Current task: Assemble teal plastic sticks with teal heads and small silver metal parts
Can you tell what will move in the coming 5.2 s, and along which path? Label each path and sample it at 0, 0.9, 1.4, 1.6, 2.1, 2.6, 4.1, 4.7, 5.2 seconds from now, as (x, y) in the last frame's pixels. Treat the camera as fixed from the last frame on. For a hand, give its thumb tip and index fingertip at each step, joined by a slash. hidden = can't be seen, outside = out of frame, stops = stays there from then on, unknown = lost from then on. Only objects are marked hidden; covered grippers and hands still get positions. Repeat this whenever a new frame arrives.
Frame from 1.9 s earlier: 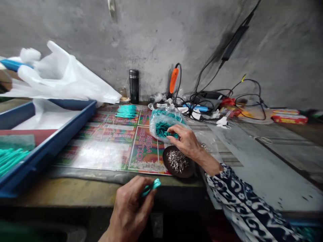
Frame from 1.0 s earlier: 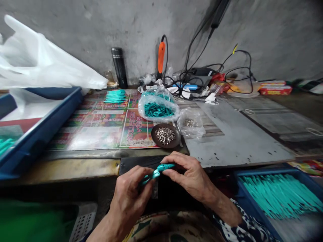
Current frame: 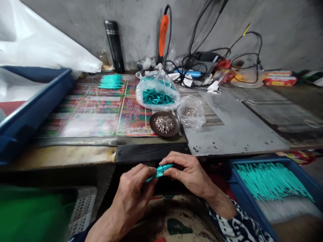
pair of teal plastic sticks: (153, 176) (152, 186) (152, 191) (153, 191) (153, 190) (152, 169) (148, 172) (151, 170) (153, 163)
teal plastic head: (165, 167) (161, 181) (162, 187) (162, 187) (162, 186) (161, 166) (154, 167) (154, 168) (157, 161)
left hand: (154, 177)/(160, 177) (153, 187)/(156, 186) (156, 190)/(159, 190) (155, 189)/(158, 190) (156, 189)/(157, 190) (153, 168)/(156, 168) (149, 170)/(152, 170) (151, 169)/(153, 171) (151, 164)/(153, 165)
right hand: (162, 170)/(160, 168) (159, 185)/(156, 180) (160, 189)/(159, 187) (160, 189)/(158, 187) (159, 188)/(158, 187) (173, 145)/(170, 142) (157, 162)/(156, 166) (157, 164)/(155, 168) (163, 157)/(159, 156)

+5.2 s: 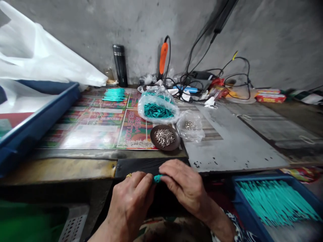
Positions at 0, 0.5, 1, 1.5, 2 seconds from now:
pair of teal plastic sticks: (154, 180) (142, 176) (142, 183) (146, 187) hidden
teal plastic head: (157, 178) (150, 173) (152, 176) (152, 182) hidden
left hand: (152, 181)/(154, 183) (143, 176)/(145, 175) (143, 180)/(145, 179) (148, 184)/(150, 184) (148, 182)/(151, 183)
right hand: (164, 174)/(160, 173) (167, 149)/(162, 149) (167, 149)/(165, 153) (156, 178)/(156, 184) (159, 188)/(150, 185)

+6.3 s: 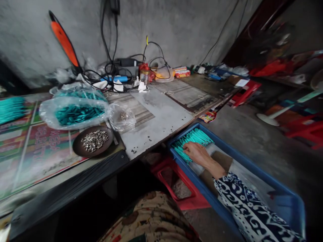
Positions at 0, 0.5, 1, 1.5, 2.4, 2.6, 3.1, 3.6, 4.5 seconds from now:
teal plastic stick: hidden hidden (46, 187) (74, 213) (71, 214) (73, 212) (41, 191) outside (47, 182)
teal plastic stick: hidden hidden (165, 152) (90, 203) (80, 210) (78, 210) (56, 185) (8, 148) (62, 177)
right hand: (186, 149)/(184, 151) (189, 150)/(187, 151) (162, 150)/(161, 151) (82, 204)/(77, 192) (75, 211)/(66, 192) (71, 212)/(63, 195) (41, 187)/(41, 164) outside (64, 178)/(47, 161)

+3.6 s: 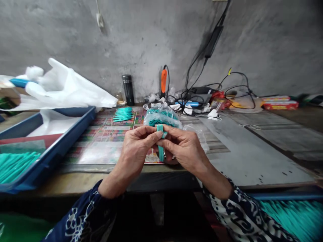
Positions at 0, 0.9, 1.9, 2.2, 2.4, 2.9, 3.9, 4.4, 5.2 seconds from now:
teal plastic stick: (159, 143) (158, 170) (157, 145) (156, 168) (156, 192) (159, 173) (143, 170) (144, 173) (153, 191)
teal plastic stick: (162, 143) (160, 171) (159, 145) (158, 169) (158, 194) (161, 174) (145, 171) (145, 175) (155, 193)
teal plastic head: hidden hidden hidden hidden hidden hidden hidden (168, 138) (172, 178)
left hand: (166, 133)/(162, 135) (163, 168)/(162, 165) (165, 137)/(160, 139) (163, 157)/(160, 160) (165, 178)/(162, 182) (165, 176)/(166, 176) (147, 168)/(149, 169) (147, 173)/(150, 173) (156, 192)/(159, 192)
right hand: (155, 139)/(151, 129) (158, 172)/(157, 155) (154, 142)/(151, 131) (158, 158)/(153, 149) (162, 176)/(159, 174) (164, 169)/(163, 169) unknown

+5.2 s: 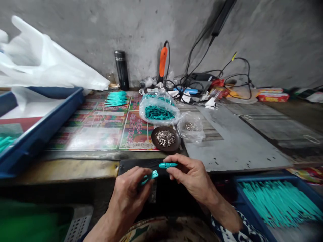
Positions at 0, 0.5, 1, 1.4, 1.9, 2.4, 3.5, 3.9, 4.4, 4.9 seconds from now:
teal plastic stick: (148, 177) (150, 183) (153, 189) (154, 197) (153, 205) (155, 209) (150, 182) (142, 177) (142, 180) (144, 185)
teal plastic stick: (149, 179) (152, 185) (154, 190) (156, 198) (154, 206) (156, 210) (151, 184) (143, 179) (143, 182) (145, 187)
teal plastic head: (168, 165) (167, 173) (167, 179) (164, 192) (163, 199) (164, 204) (160, 178) (152, 172) (153, 175) (155, 179)
left hand: (151, 178)/(154, 178) (153, 184)/(156, 183) (155, 189)/(159, 190) (157, 198)/(159, 196) (157, 204)/(159, 203) (158, 208)/(160, 207) (154, 181)/(155, 180) (147, 174)/(147, 175) (145, 179)/(146, 177) (148, 182)/(149, 182)
right hand: (167, 169)/(163, 162) (167, 176)/(163, 170) (166, 181)/(161, 178) (163, 194)/(158, 191) (162, 202)/(158, 199) (164, 206)/(159, 204) (174, 155)/(170, 152) (170, 151)/(168, 146) (167, 151)/(166, 150) (161, 166)/(161, 169)

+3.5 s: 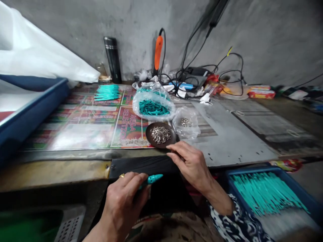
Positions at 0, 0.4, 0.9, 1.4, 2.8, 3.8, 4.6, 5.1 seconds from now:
teal plastic stick: (144, 183) (135, 178) (136, 181) (138, 186) hidden hidden hidden hidden
teal plastic stick: (145, 185) (136, 180) (137, 183) (139, 188) hidden hidden hidden hidden
teal plastic head: (155, 178) (146, 172) (147, 175) (150, 179) hidden (148, 169) (146, 172) (147, 174)
left hand: (148, 182)/(149, 180) (140, 175)/(141, 175) (139, 179)/(140, 177) (142, 182)/(143, 182) (143, 185)/(149, 184) (140, 173)/(142, 171) (139, 176)/(140, 174) (140, 178)/(141, 177)
right hand: (169, 152)/(165, 149) (165, 148)/(163, 143) (162, 148)/(161, 148) (156, 165)/(156, 168) (152, 187)/(147, 185) (163, 146)/(159, 142) (165, 146)/(163, 149) (165, 146)/(164, 149)

